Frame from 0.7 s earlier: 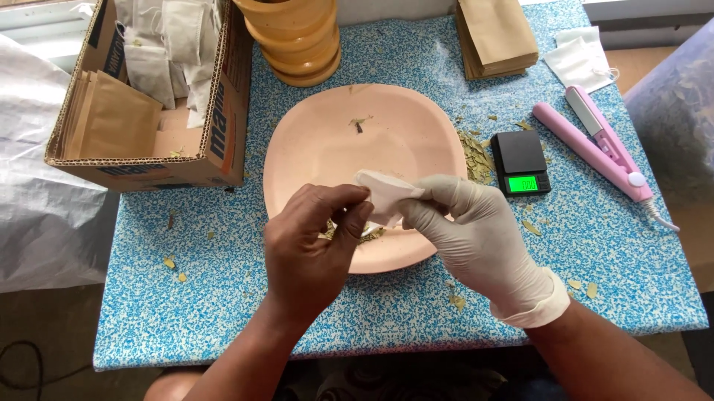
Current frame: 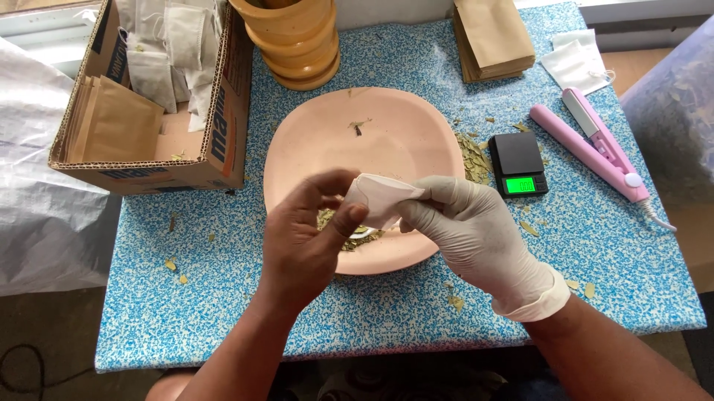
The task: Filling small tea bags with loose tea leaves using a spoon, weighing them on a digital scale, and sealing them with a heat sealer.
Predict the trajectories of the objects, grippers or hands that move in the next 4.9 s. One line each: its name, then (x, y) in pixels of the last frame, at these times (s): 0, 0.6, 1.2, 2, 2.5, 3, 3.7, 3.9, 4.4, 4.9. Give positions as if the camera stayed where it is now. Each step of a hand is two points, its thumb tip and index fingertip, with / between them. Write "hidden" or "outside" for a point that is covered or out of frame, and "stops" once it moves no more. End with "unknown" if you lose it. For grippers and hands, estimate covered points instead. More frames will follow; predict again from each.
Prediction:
small white tea bag: (379, 200) (351, 191) (346, 190) (344, 192) (345, 192) (347, 191) (345, 188) (344, 189) (347, 189) (367, 196)
left hand: (361, 207)/(351, 177) (345, 196)/(346, 179) (341, 195)/(339, 181) (340, 196)/(337, 181) (340, 196)/(337, 182) (343, 194)/(339, 178) (341, 192)/(337, 177) (341, 192)/(338, 178) (345, 193)/(341, 178) (358, 201)/(355, 190)
right hand: (396, 212)/(388, 203) (525, 142)/(516, 126) (534, 153)/(514, 136) (533, 149)/(514, 137) (532, 149)/(513, 137) (543, 156)/(524, 135) (548, 169)/(532, 156) (547, 168)/(530, 158) (553, 154)/(531, 141) (391, 230)/(388, 194)

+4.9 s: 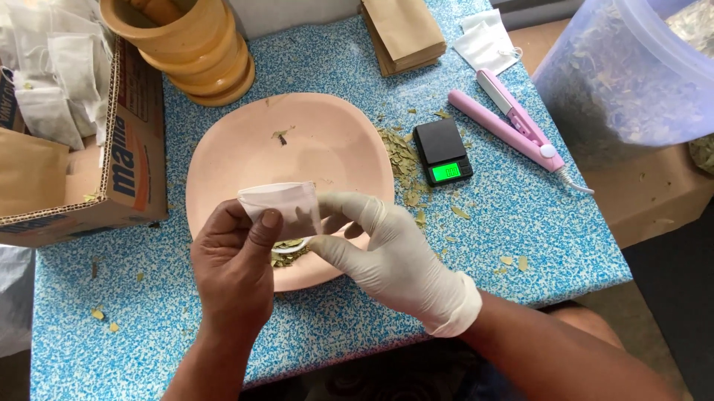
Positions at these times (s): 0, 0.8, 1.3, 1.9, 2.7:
small white tea bag: (282, 211) (285, 211) (265, 205) stops
left hand: (275, 217)/(274, 205) (281, 219)/(279, 203) (262, 214)/(258, 193) stops
right hand: (310, 241)/(303, 204) (336, 211)/(328, 193) (456, 140)/(430, 130) (465, 140)/(434, 130) (475, 139)/(453, 119)

